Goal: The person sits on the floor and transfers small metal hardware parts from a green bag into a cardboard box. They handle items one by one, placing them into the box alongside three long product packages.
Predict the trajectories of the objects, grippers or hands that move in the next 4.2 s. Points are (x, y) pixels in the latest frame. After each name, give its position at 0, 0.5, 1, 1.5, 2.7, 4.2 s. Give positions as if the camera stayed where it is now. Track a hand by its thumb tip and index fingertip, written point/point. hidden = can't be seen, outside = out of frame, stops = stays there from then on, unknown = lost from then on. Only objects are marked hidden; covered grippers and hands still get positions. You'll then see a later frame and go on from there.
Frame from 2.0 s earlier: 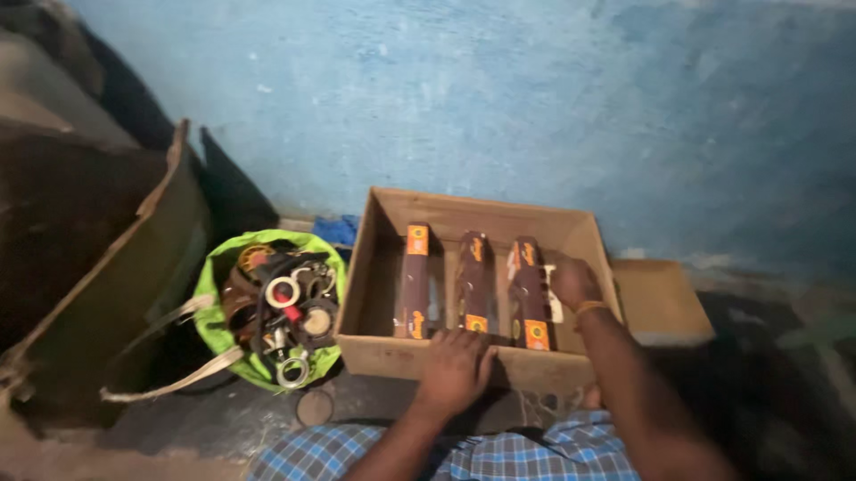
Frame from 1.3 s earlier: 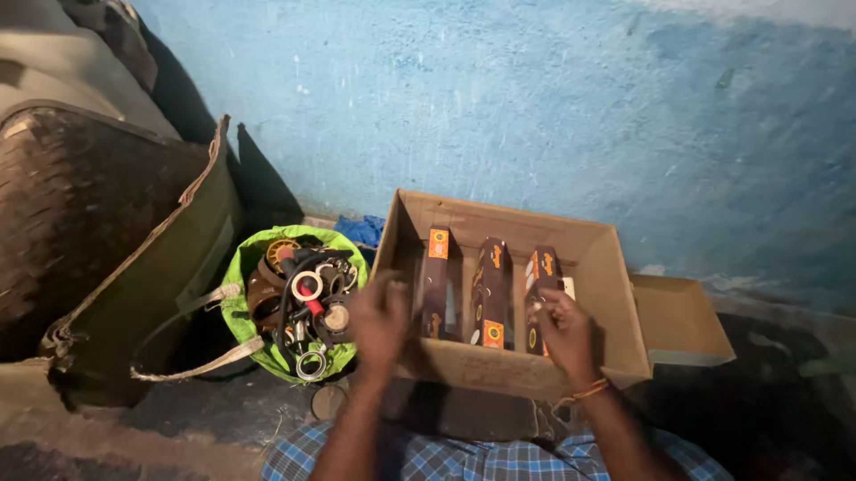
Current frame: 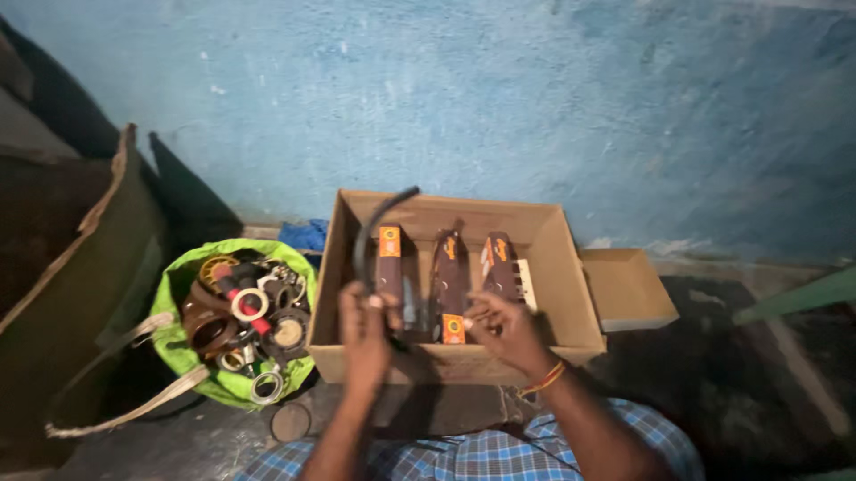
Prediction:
curved black rubber hose: (362, 246) (429, 264) (536, 231) (539, 279) hidden hidden
left hand: (375, 298)/(369, 282) (438, 320)/(435, 303) (430, 336)/(428, 310) (435, 329)/(429, 321) (257, 305)/(231, 306) (302, 296)/(307, 278)
right hand: (467, 325)/(468, 298) (446, 354)/(440, 324) (552, 287)/(557, 266) (564, 288)/(564, 288) (526, 306)/(534, 296) (520, 308)/(522, 305)

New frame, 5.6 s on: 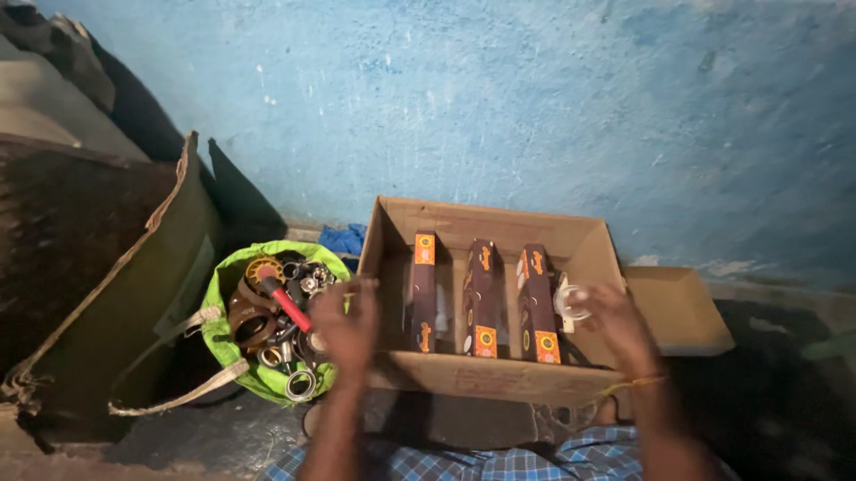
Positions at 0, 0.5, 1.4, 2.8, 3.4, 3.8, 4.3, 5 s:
off-white ring: hidden hidden (530, 330) hidden hidden (570, 322) stops
white ring fitting: hidden hidden hidden hidden (313, 287) (500, 348) (582, 301) hidden
small white part: hidden hidden hidden hidden (325, 265) (485, 328) stops
left hand: (367, 284)/(366, 282) (320, 295)/(314, 289) (479, 340)/(480, 329) (317, 301)/(313, 296) (327, 285)/(321, 276) (485, 343)/(475, 338) (473, 337)/(469, 340) (468, 335)/(471, 333)
right hand: (585, 299)/(575, 293) (611, 294)/(614, 273) (527, 328)/(521, 323) (561, 318)/(559, 303) (550, 324)/(546, 310) (492, 351)/(483, 323) (584, 301)/(581, 294) (500, 351)/(490, 321)

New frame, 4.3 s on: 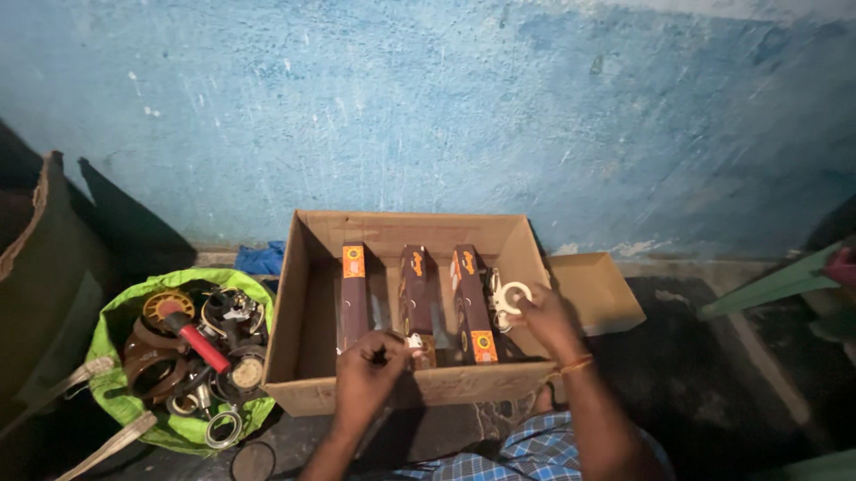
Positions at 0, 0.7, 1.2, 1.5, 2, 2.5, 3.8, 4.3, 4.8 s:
small white part: (413, 342) (419, 343) (449, 334) (488, 305) (524, 279) (517, 288) (500, 311) (490, 321) (489, 320)
left hand: (409, 349)/(405, 352) (405, 347)/(407, 345) (409, 348)/(411, 339) (376, 336)/(375, 325) (388, 344)/(378, 338) (387, 344)/(375, 339) (290, 315)/(287, 303) (234, 324)/(215, 307) (234, 321)/(227, 309)
right hand: (516, 296)/(514, 290) (438, 359)/(426, 330) (451, 336)/(439, 323) (488, 304)/(482, 292) (526, 278)/(528, 274) (522, 280)/(510, 285) (501, 295)/(492, 310) (483, 304)/(485, 317) (477, 308)/(478, 322)

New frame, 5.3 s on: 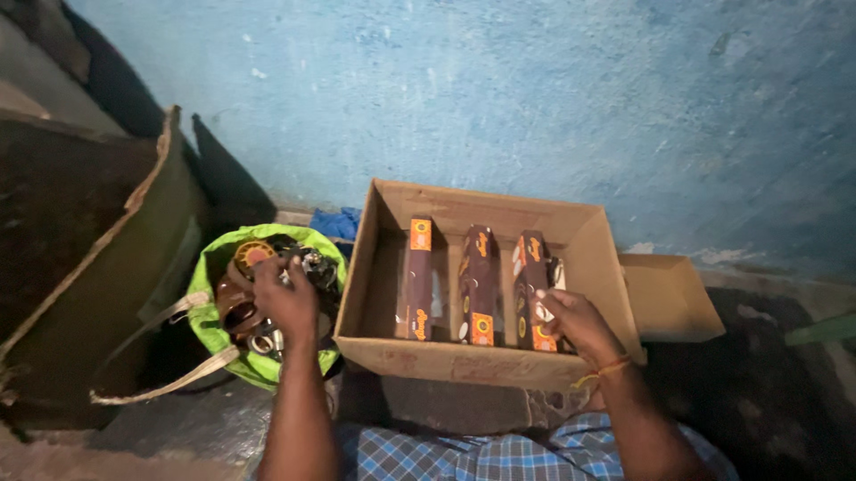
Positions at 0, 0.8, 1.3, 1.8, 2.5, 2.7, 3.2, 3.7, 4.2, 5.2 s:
small white part: (543, 311) (535, 329) (568, 307) (579, 303) (592, 298) (582, 299) hidden hidden hidden hidden
small black part: (285, 274) (501, 325) (570, 285) (585, 297) hidden hidden hidden hidden hidden hidden
left hand: (293, 260)/(286, 262) (490, 336)/(490, 331) (480, 339)/(486, 322) (487, 344)/(489, 330) (487, 345)/(485, 332) (486, 345)/(486, 331) (490, 344)/(488, 335) (412, 293)/(409, 279) (297, 283)/(286, 278) (285, 264)/(273, 250)
right hand: (541, 295)/(533, 305) (508, 338)/(500, 326) (583, 293)/(563, 289) (570, 297)/(583, 298) (578, 298)/(581, 284) (570, 301)/(584, 292) (568, 286)/(570, 277) (490, 314)/(486, 300) (349, 291)/(348, 280) (290, 277)/(296, 262)

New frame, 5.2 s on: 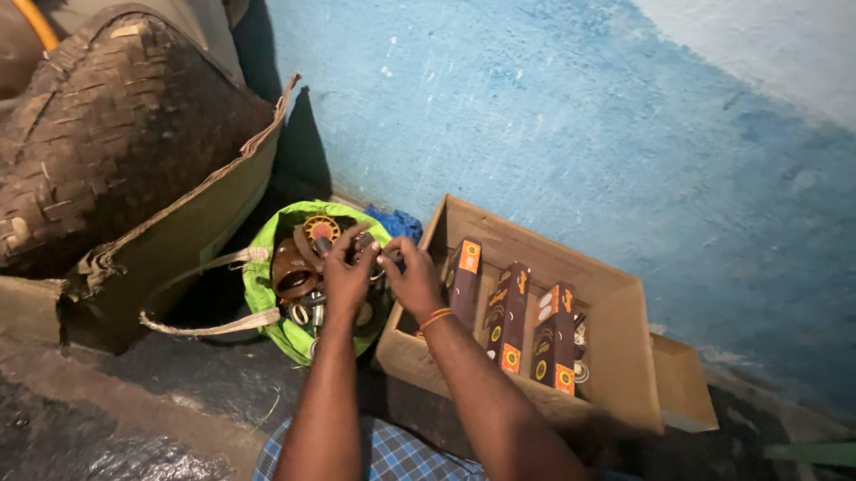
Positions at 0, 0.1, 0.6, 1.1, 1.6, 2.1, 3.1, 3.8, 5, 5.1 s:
thin dark metal part: (376, 254) (381, 253) (546, 341) (632, 376) hidden hidden hidden hidden hidden hidden
small shallow cardboard tray: (681, 381) (681, 381) (681, 381) (681, 381) (681, 381) (681, 381) (681, 381) (681, 381) (689, 397) (686, 392)
left hand: (376, 246)/(369, 230) (380, 247)/(375, 232) (533, 344)/(541, 323) (617, 396)/(639, 368) (627, 374)/(630, 362) (427, 284)/(403, 259) (406, 291)/(392, 281) (409, 290)/(394, 280) (406, 294)/(387, 286) (406, 294)/(387, 288)
right hand: (378, 259)/(388, 248) (382, 260)/(391, 252) (550, 352)/(553, 338) (631, 374)/(630, 368) (656, 374)/(671, 359) (624, 373)/(643, 376) (644, 387)/(651, 379) (630, 388)/(644, 381) (658, 387)/(662, 418) (654, 387)/(657, 415)

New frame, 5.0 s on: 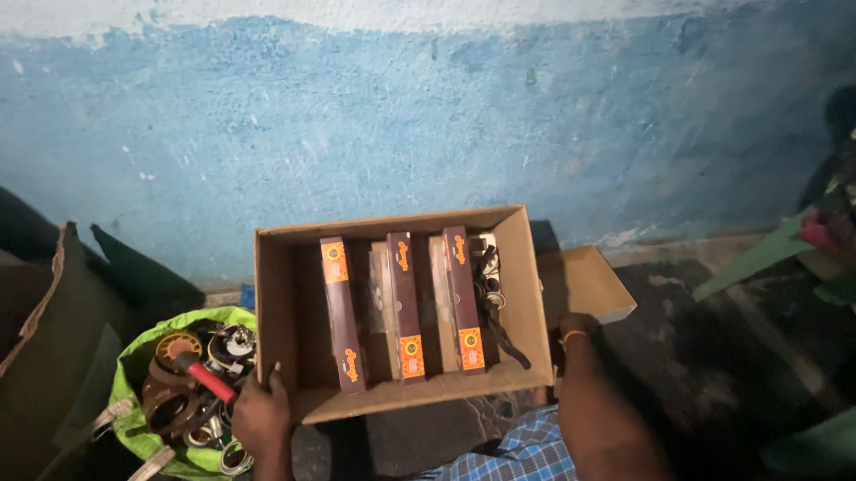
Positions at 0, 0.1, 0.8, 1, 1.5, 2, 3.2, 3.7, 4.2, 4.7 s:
red tube tool with gray tip: (207, 379) (207, 379) (207, 379) (207, 379) (207, 379) (207, 379) (429, 340) (450, 339) (433, 346) (426, 354)
small shallow cardboard tray: (584, 285) (580, 282) (569, 291) (568, 288) (558, 291) (542, 296) stops
left hand: (278, 367)/(260, 370) (278, 367)/(261, 371) (277, 370)/(263, 370) (279, 368)/(260, 370) (187, 385)/(176, 386) (211, 387)/(200, 395) (420, 378)/(414, 349) (182, 400)/(173, 398) (224, 391)/(209, 382) (224, 374)/(208, 379)
right hand: (558, 292)/(578, 314) (555, 295)/(572, 314) (535, 286)/(545, 293) (546, 289)/(553, 294) (561, 276)/(562, 274) (403, 364)/(400, 349) (426, 357)/(426, 353) (444, 342)/(437, 347) (426, 360)/(419, 354) (418, 372)/(414, 361)

